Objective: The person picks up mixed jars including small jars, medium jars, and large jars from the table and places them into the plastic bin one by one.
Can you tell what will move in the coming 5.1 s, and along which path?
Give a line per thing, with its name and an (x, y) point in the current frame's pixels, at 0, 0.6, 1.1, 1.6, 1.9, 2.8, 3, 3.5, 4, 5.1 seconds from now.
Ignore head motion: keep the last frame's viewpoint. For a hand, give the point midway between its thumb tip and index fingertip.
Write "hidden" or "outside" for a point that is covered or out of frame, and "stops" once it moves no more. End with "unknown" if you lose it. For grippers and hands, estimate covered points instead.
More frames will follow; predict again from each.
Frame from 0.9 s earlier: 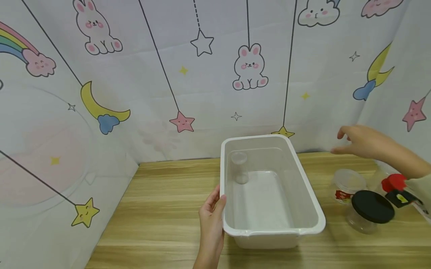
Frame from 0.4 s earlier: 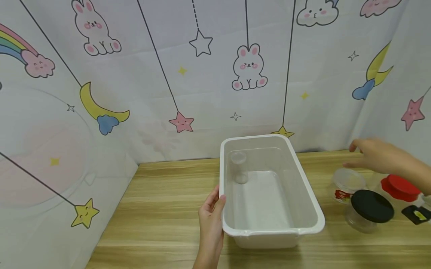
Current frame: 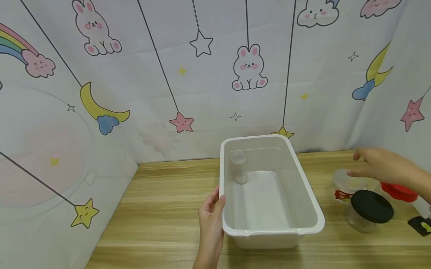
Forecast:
right hand: (345, 168) (349, 182) (351, 192) (349, 197) (348, 199) (355, 206) stops

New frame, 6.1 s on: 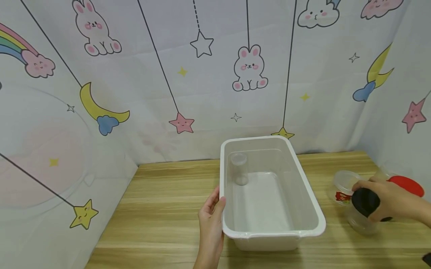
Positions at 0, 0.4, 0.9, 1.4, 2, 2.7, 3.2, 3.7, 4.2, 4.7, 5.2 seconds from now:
clear jar with black lid: (368, 210) (368, 208) (368, 204) (368, 202) (367, 197) (362, 186) (359, 181) (359, 178) (359, 173) (357, 168) (353, 162)
right hand: (355, 204) (355, 201) (354, 196) (354, 194) (352, 190) (347, 179) (345, 175) (344, 171) (343, 167) (341, 160) (337, 154)

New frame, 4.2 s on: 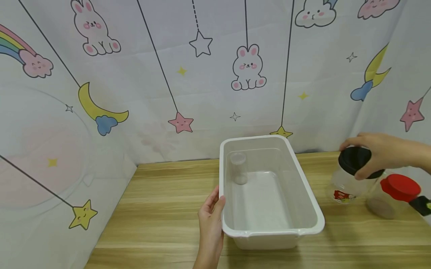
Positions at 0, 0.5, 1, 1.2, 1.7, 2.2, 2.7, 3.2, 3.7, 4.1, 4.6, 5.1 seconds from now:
clear jar with black lid: (356, 171) (355, 166) (351, 161) (350, 158) (341, 153) (332, 150) (321, 149) (311, 147) (302, 147) (296, 148) (287, 148) (280, 148)
right hand: (341, 165) (339, 159) (335, 153) (332, 151) (324, 146) (316, 145) (305, 143) (296, 143) (287, 142) (281, 144) (272, 144) (265, 145)

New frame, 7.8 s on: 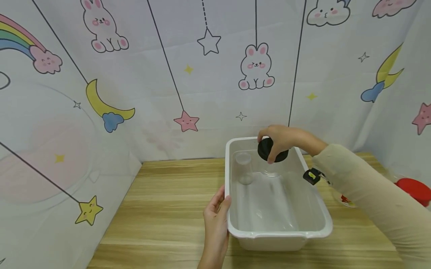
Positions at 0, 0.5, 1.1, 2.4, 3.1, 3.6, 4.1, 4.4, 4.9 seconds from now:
clear jar with black lid: (272, 156) (272, 158) (271, 160) (270, 168) (270, 171) stops
right hand: (258, 153) (258, 154) (258, 156) (258, 164) (257, 166) stops

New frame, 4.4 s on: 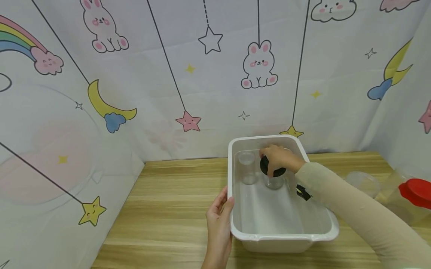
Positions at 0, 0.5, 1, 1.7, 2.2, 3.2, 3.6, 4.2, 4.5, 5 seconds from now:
right hand: (260, 167) (260, 169) (260, 169) (261, 170) (262, 170) (262, 168) (263, 167) (264, 160) (265, 157) (270, 151)

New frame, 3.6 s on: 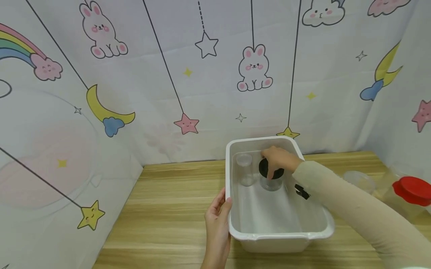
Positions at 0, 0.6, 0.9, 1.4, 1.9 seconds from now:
right hand: (261, 168) (261, 161) (262, 158) (266, 152) (275, 146)

